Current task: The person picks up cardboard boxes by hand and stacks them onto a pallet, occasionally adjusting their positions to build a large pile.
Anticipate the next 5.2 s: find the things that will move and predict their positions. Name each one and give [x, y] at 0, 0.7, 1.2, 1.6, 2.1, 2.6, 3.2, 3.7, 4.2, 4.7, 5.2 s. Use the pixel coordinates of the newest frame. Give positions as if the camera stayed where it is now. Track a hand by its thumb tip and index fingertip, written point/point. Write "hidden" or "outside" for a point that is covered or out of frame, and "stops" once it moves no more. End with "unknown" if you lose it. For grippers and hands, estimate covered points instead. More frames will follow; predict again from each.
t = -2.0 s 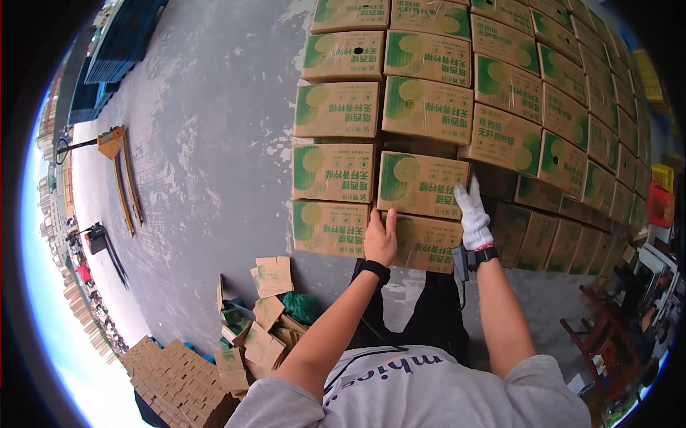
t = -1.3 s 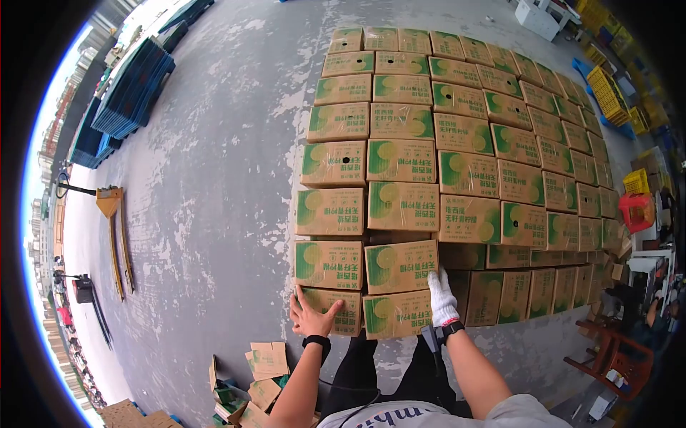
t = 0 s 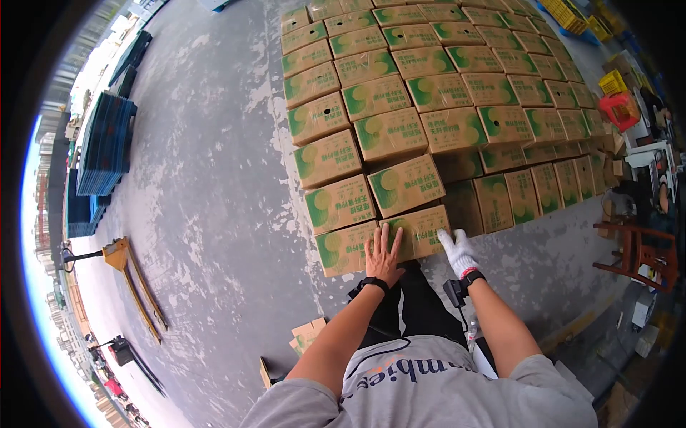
left hand: [404, 271]/[400, 229] [413, 241]/[389, 213] [324, 337]/[324, 336] [348, 346]/[347, 345] [304, 345]/[309, 346] [292, 354]/[301, 354] [312, 358]/[321, 357] [318, 358]/[325, 357] [294, 338]/[299, 334] [278, 364]/[282, 362] [278, 361]/[282, 359]
right hand: [439, 234]/[455, 225] [424, 202]/[432, 169] [470, 222]/[474, 200] [495, 274]/[502, 257] [398, 172]/[410, 132] [370, 151]/[380, 106] [406, 168]/[407, 136] [433, 198]/[433, 178] [429, 251]/[455, 233] [425, 263]/[403, 231] [424, 257]/[400, 227]

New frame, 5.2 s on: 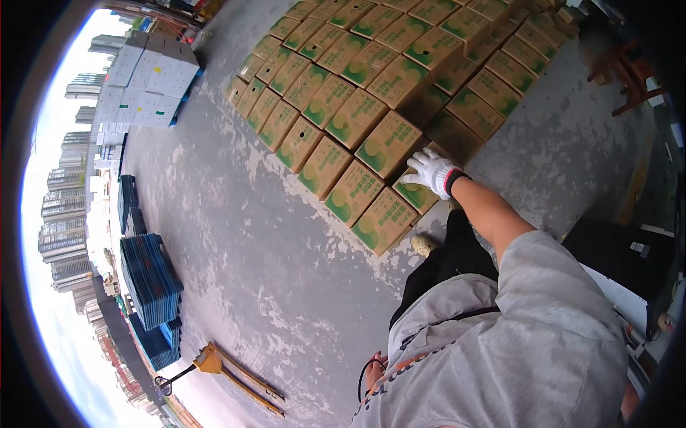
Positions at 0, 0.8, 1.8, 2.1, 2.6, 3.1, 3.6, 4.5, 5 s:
brown and green carton with hole: hidden hidden [556, 65] [556, 65] [556, 65] [556, 65] [556, 65] [579, 36] [578, 23]
brown carton with green print: hidden hidden hidden hidden [543, 20] [543, 20] [543, 20] [574, 22] [565, 13]
left hand: [376, 355]/[380, 354] [389, 233]/[360, 244] [346, 193]/[329, 193] [492, 119]/[485, 119] [585, 70]/[580, 71] [592, 39]/[586, 44] [569, 56]/[554, 50] [581, 31]/[577, 40] [585, 27]/[575, 30]
right hand: [438, 188]/[403, 177] [525, 206]/[523, 187] [552, 213]/[556, 207] [589, 218]/[589, 217] [605, 103]/[602, 101] [597, 40]/[595, 36] [554, 20]/[542, 10] [580, 17]/[573, 15] [577, 8]/[561, 5]

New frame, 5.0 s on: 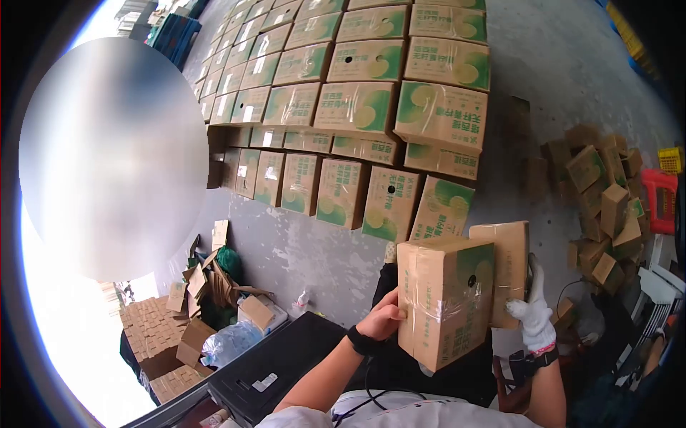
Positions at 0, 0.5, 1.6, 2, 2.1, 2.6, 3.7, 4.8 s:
brown and green carton with hole: [445, 300] [233, 207] [219, 174] stops
brown carton with green print: [504, 267] [250, 163] [222, 139] stops
brown carton with green print: hidden hidden hidden hidden hidden [533, 146] [548, 202] [546, 208]
brown carton with green print: hidden hidden hidden hidden hidden [577, 132] [573, 160] [584, 198]
left hand: [400, 315]/[420, 288] [214, 215]/[226, 218] [212, 185]/[220, 180] [208, 186]/[217, 179] [210, 186]/[218, 181] [269, 197]/[274, 191] [551, 211]/[527, 201] [538, 250]/[513, 229]
right hand: [509, 304]/[526, 257] [237, 188]/[241, 143] [212, 156]/[208, 142] [211, 157]/[209, 143] [216, 163]/[214, 149] [529, 234]/[543, 225] [578, 176]/[589, 178] [597, 212]/[592, 205]

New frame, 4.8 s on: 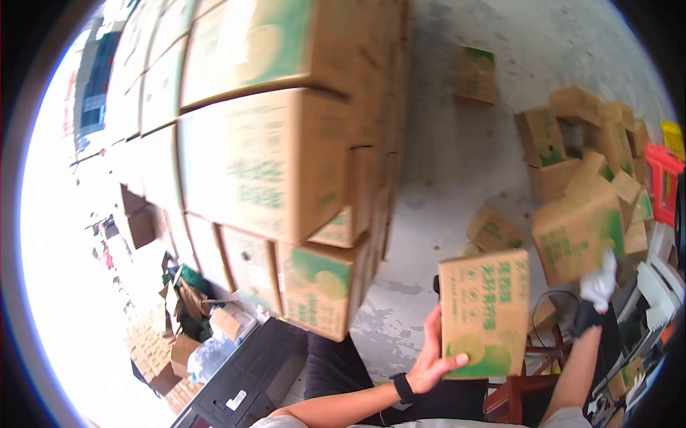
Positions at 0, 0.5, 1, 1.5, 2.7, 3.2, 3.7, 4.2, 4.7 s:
brown carton with green print: [483, 314] [173, 320] [153, 240] [145, 238] hidden hidden [140, 241] stops
brown carton with green print: [579, 233] [108, 307] [131, 210] [128, 208] hidden hidden [132, 202] stops
brown carton with green print: hidden hidden hidden hidden [504, 238] [499, 245] [320, 382] [153, 279] [163, 256]
brown and green carton with hole: hidden hidden hidden hidden [532, 217] [530, 219] [469, 416] [132, 228] [142, 216]
left hand: [464, 357]/[438, 302] [175, 361]/[181, 328] [148, 262]/[153, 257] [141, 258]/[146, 255] [485, 253]/[498, 229] [484, 249]/[498, 225] outside/[298, 374] [158, 292]/[163, 294] [163, 273]/[177, 285]
right hand: [596, 242]/[590, 228] [71, 303]/[77, 239] [106, 216]/[107, 192] [129, 211]/[121, 213] [548, 253]/[547, 207] [538, 239]/[541, 196] outside/[455, 339] [129, 259]/[103, 218] [139, 251]/[120, 224]

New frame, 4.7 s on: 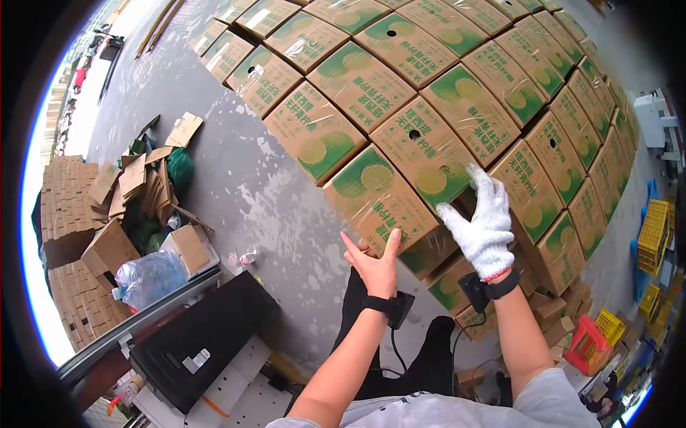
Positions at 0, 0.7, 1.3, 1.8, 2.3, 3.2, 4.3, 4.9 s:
brown and green carton with hole: [426, 150] [438, 160] stops
brown and green carton with hole: [542, 276] [542, 276] [542, 276] [541, 274] [517, 351] [430, 280] [439, 274] [441, 276]
brown carton with green print: [552, 313] [552, 313] [554, 314] [552, 314] [544, 337] [489, 248] [487, 230] [483, 230]
left hand: [398, 231]/[340, 235] [483, 316]/[480, 301] [536, 290]/[553, 287] [536, 279]/[554, 286] [527, 356]/[512, 347] [448, 292]/[387, 290] [450, 281]/[422, 268] [468, 338]/[441, 327]
right hand: [450, 208]/[474, 166] [552, 322]/[559, 318] [548, 317]/[552, 332] [546, 313]/[557, 323] [542, 363]/[543, 354] [503, 298]/[524, 254] [501, 287]/[535, 255] [555, 290]/[578, 270]

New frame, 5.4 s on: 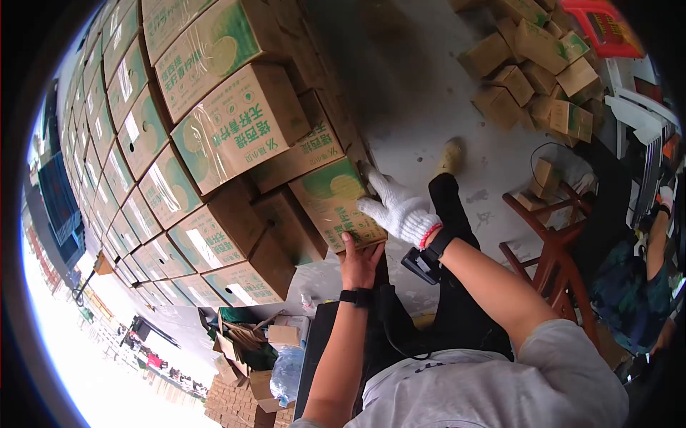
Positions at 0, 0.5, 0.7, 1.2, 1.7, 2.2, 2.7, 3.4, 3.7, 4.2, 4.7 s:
brown and green carton with hole: [497, 107] [497, 107] [497, 107] [494, 98] [506, 221] [352, 312] [357, 314] [347, 285] [323, 267] stops
brown carton with green print: [514, 83] [514, 83] [514, 83] [515, 83] [538, 144] [302, 239] [274, 206] [275, 199] stops
left hand: [343, 234]/[357, 228] [400, 238]/[405, 245] [500, 162]/[479, 145] [514, 122]/[502, 86] [504, 241]/[450, 202] [328, 360]/[293, 310] [338, 363]/[303, 309] [311, 319]/[261, 299] [288, 296]/[251, 278] [313, 297]/[261, 279] [324, 313]/[269, 311]
right hand: [363, 203]/[371, 171] [469, 141]/[477, 123] [524, 105]/[547, 109] [512, 74]/[534, 88] [555, 146]/[533, 145] [359, 304]/[328, 203] [322, 248]/[270, 218] [388, 307]/[372, 239] [349, 292]/[351, 233] [325, 257]/[342, 205] [407, 210]/[399, 192]

